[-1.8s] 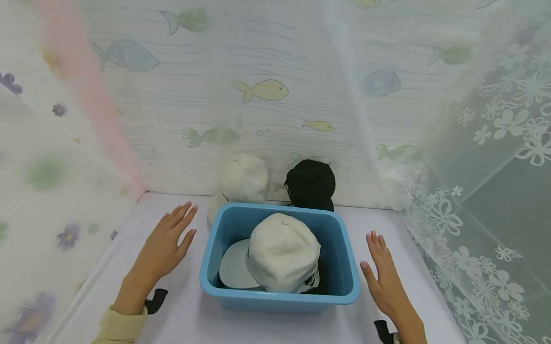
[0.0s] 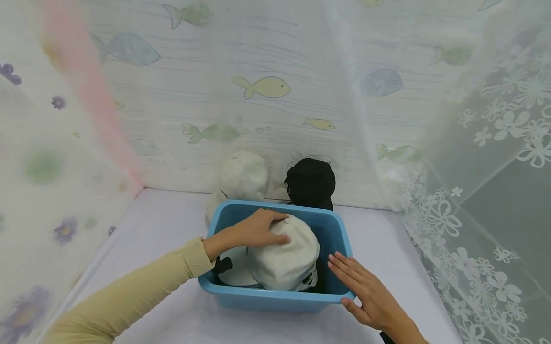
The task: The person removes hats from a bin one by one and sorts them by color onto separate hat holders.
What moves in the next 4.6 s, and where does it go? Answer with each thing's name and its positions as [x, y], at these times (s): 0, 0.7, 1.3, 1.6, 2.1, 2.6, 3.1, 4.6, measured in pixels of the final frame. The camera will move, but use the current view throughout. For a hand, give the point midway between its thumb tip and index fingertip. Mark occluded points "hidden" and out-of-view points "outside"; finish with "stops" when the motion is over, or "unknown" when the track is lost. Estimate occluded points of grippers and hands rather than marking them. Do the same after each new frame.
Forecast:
cream baseball cap: [281, 252] [280, 254] [280, 253] [278, 250] [275, 247] [272, 241] [267, 229] [240, 141]
left hand: [287, 227] [286, 225] [285, 223] [283, 219] [277, 216] [271, 207] [262, 193] [228, 106]

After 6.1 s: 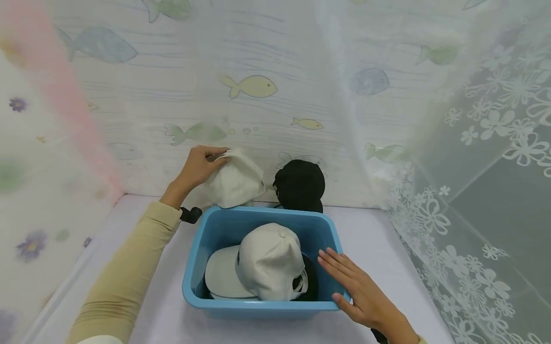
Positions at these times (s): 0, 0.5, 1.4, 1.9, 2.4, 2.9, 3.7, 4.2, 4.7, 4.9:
left hand: [228, 155] [231, 157] [219, 161] [179, 180] [179, 206] [184, 202] [179, 195] [182, 196] stops

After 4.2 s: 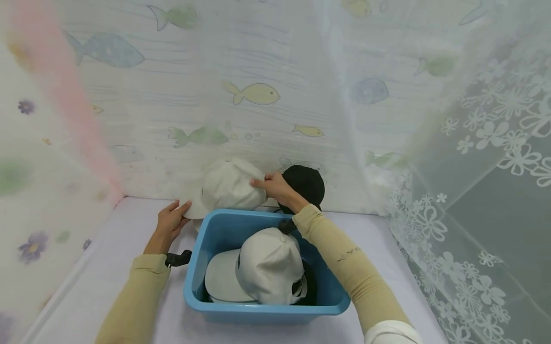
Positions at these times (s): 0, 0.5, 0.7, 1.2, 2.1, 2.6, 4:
left hand: [184, 199] [185, 203] [185, 202] [187, 203] [190, 205] [180, 206] [261, 196]
right hand: [252, 185] [253, 189] [253, 187] [254, 186] [251, 185] [258, 182] [299, 242]

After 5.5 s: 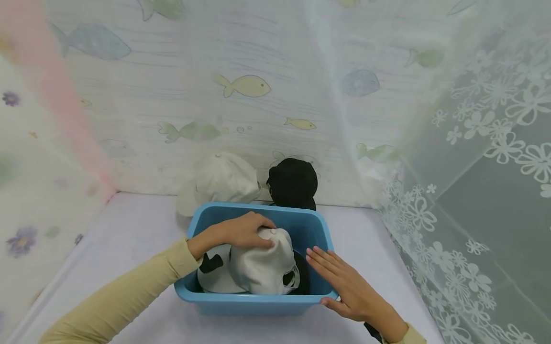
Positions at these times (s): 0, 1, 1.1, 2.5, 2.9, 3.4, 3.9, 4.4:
white baseball cap with dark logo: [260, 262] [259, 258] [259, 257] [255, 251] [251, 248] [248, 240] [244, 218] [227, 179]
left hand: [274, 237] [269, 231] [268, 230] [258, 218] [255, 215] [249, 203] [243, 178] [217, 137]

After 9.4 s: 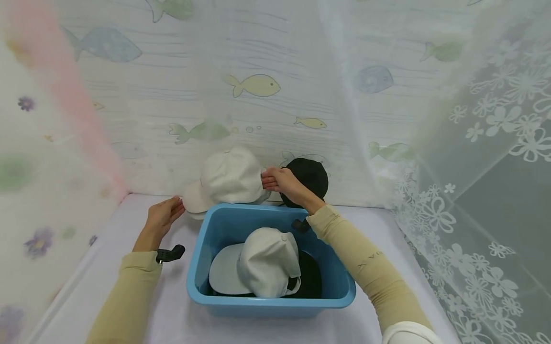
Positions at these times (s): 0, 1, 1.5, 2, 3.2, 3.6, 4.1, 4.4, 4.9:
left hand: [178, 196] [185, 186] [188, 189] [189, 193] [190, 195] [191, 196] [182, 197] [184, 187] [210, 181]
right hand: [260, 173] [253, 173] [252, 172] [250, 176] [252, 183] [260, 184] [263, 176] [276, 189] [291, 226]

